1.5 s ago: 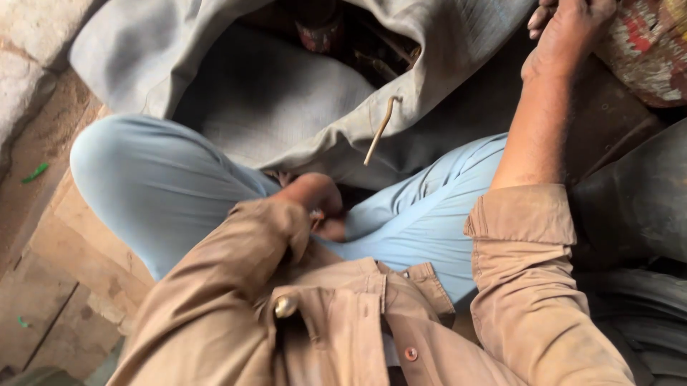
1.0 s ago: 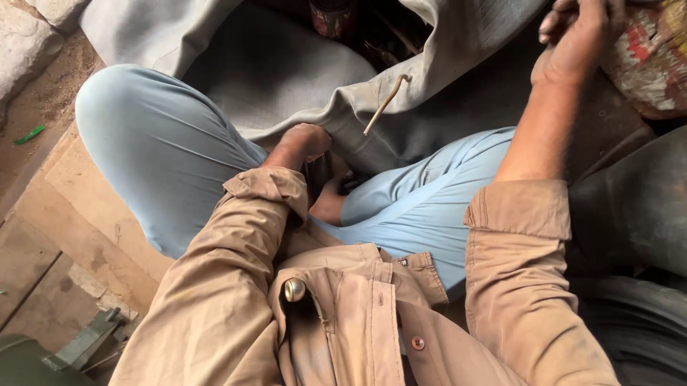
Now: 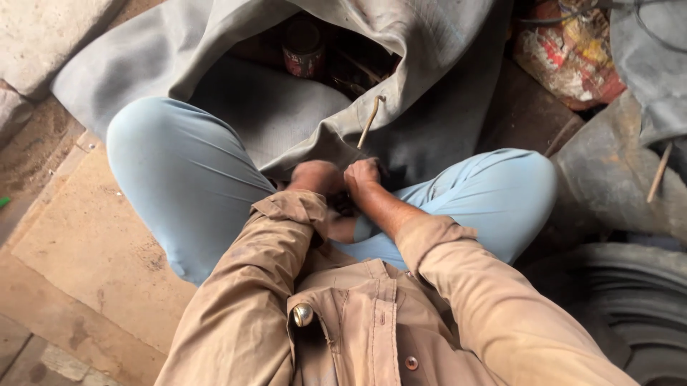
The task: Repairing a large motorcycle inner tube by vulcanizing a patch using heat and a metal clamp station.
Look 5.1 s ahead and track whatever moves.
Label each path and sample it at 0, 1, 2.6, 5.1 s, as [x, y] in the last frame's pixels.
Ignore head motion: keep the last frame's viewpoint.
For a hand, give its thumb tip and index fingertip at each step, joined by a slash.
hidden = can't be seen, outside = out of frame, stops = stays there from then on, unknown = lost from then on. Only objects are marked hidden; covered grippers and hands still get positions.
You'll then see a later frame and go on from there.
large grey rubber inner tube: [320, 107] [334, 90] outside outside
left hand: [331, 187]/[326, 184] [335, 172]/[333, 168] outside outside
right hand: [354, 191]/[359, 181] [359, 116]/[368, 125] [319, 181]/[317, 168] unknown

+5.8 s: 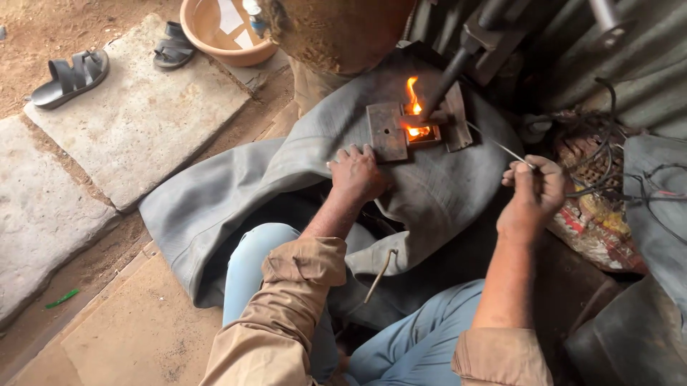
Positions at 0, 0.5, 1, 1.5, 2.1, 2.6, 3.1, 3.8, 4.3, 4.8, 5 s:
thin metal rod: [513, 154] [500, 155] [492, 153] [498, 135] [473, 136] [457, 137] [449, 138] [445, 138] stops
left hand: [386, 186]/[364, 150] [384, 185]/[367, 164] [353, 225]/[343, 216] [346, 220]/[337, 210] [362, 227]/[351, 214] [365, 240]/[358, 224] stops
right hand: [525, 166]/[531, 160] [516, 163]/[518, 158] [521, 157]/[522, 153] [533, 139]/[532, 139] [503, 147]/[498, 140] [477, 147]/[475, 140] [465, 148]/[464, 141] [459, 148]/[458, 140] [449, 149]/[450, 140] stops

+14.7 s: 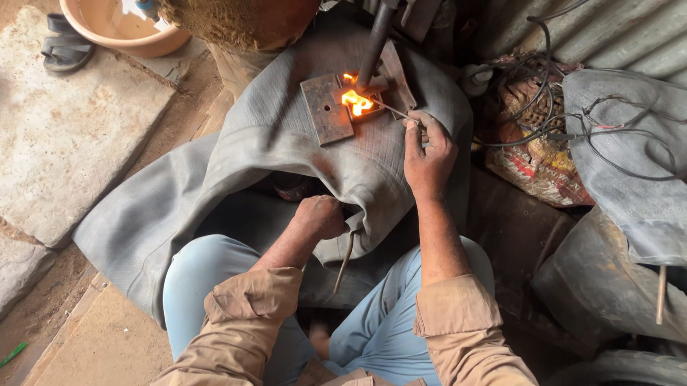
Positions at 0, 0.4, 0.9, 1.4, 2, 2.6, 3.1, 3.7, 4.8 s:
left hand: [345, 230]/[336, 213] [346, 230]/[336, 214] [346, 230]/[337, 212] [345, 228]/[341, 213] [345, 220]/[344, 205] [350, 221]/[349, 207] [353, 219]/[353, 207] [346, 215]/[340, 204] [345, 216]/[338, 203]
right hand: [410, 121]/[409, 113] [410, 121]/[409, 112] [413, 119]/[411, 111] [416, 118]/[414, 110] [411, 112]/[402, 103] [416, 112]/[406, 102] [414, 111]/[410, 103] [422, 110]/[419, 102] [413, 112]/[411, 102]

